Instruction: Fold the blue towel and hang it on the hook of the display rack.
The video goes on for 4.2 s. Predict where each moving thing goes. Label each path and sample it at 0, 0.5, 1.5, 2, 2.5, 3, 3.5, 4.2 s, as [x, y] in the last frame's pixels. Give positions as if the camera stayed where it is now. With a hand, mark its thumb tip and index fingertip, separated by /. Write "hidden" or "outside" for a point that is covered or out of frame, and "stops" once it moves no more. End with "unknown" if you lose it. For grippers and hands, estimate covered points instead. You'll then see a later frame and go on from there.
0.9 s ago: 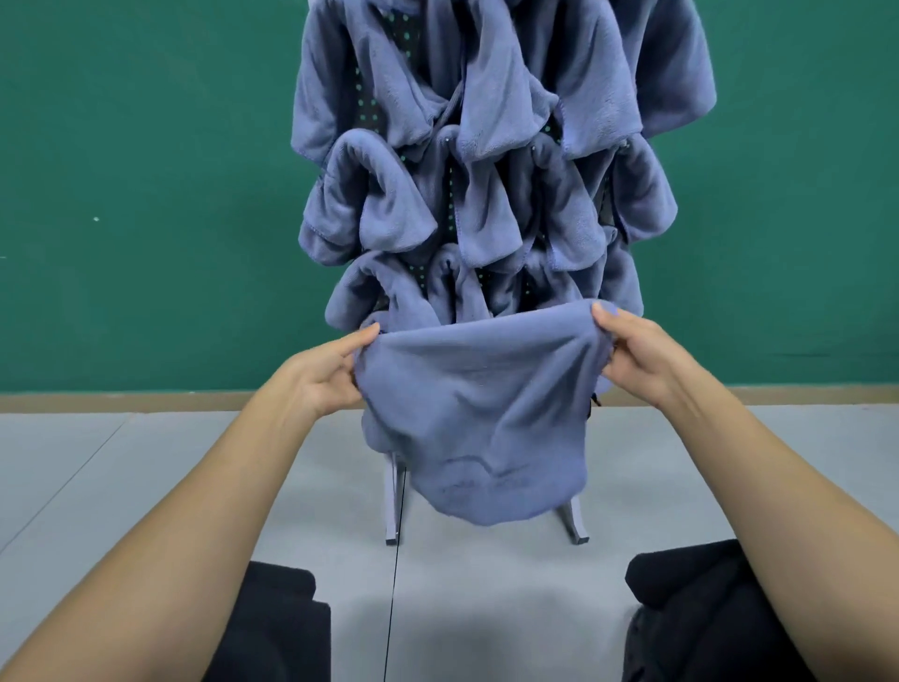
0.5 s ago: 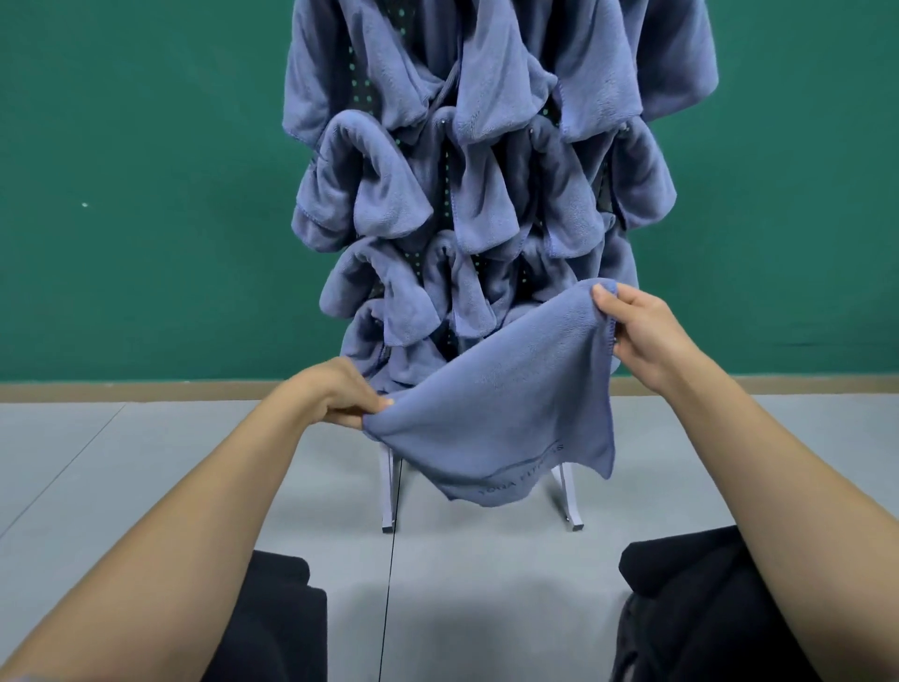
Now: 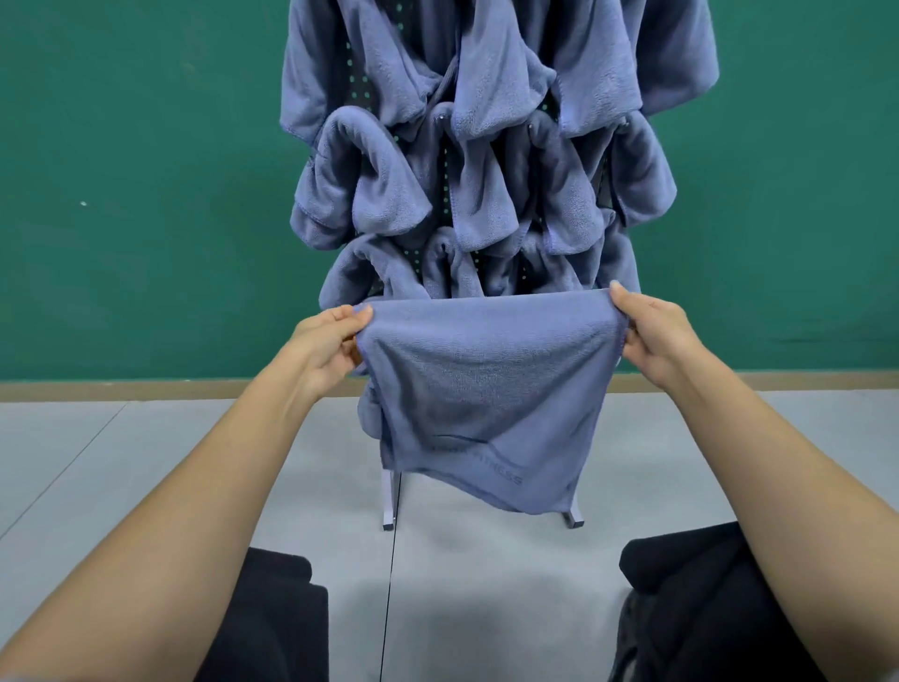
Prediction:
blue towel: [489, 394] [468, 389] [471, 402] [471, 410] [469, 401] [501, 402] [470, 430] [481, 392]
left hand: [373, 310]/[367, 312] [362, 316]/[362, 291] [399, 303]/[401, 310] [482, 311]/[486, 309] [437, 312]/[453, 312] [480, 334]/[470, 331] [475, 323]/[467, 341] [469, 330]/[478, 287]
right hand: [603, 287]/[598, 295] [583, 328]/[578, 300] [550, 300]/[567, 312] [498, 315]/[477, 309] [496, 348]/[514, 348] [502, 324]/[504, 324] [479, 336]/[505, 340] [495, 339]/[494, 306]

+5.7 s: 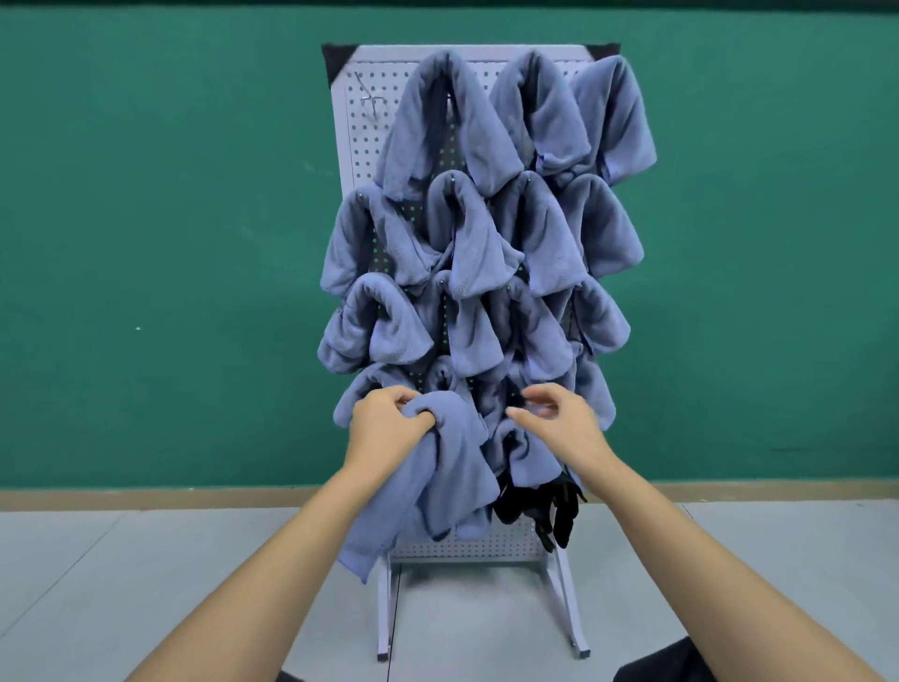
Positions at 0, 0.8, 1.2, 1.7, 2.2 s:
blue towel: [433, 461] [448, 343] [408, 175] [352, 34] [363, 106]
left hand: [426, 412]/[428, 408] [439, 334]/[445, 325] [372, 188]/[362, 179] [317, 31]/[318, 24] [352, 137]/[346, 112]
right hand: [507, 409]/[520, 393] [472, 352]/[464, 319] [452, 179]/[449, 155] [385, 34]/[397, 35] [396, 133]/[395, 108]

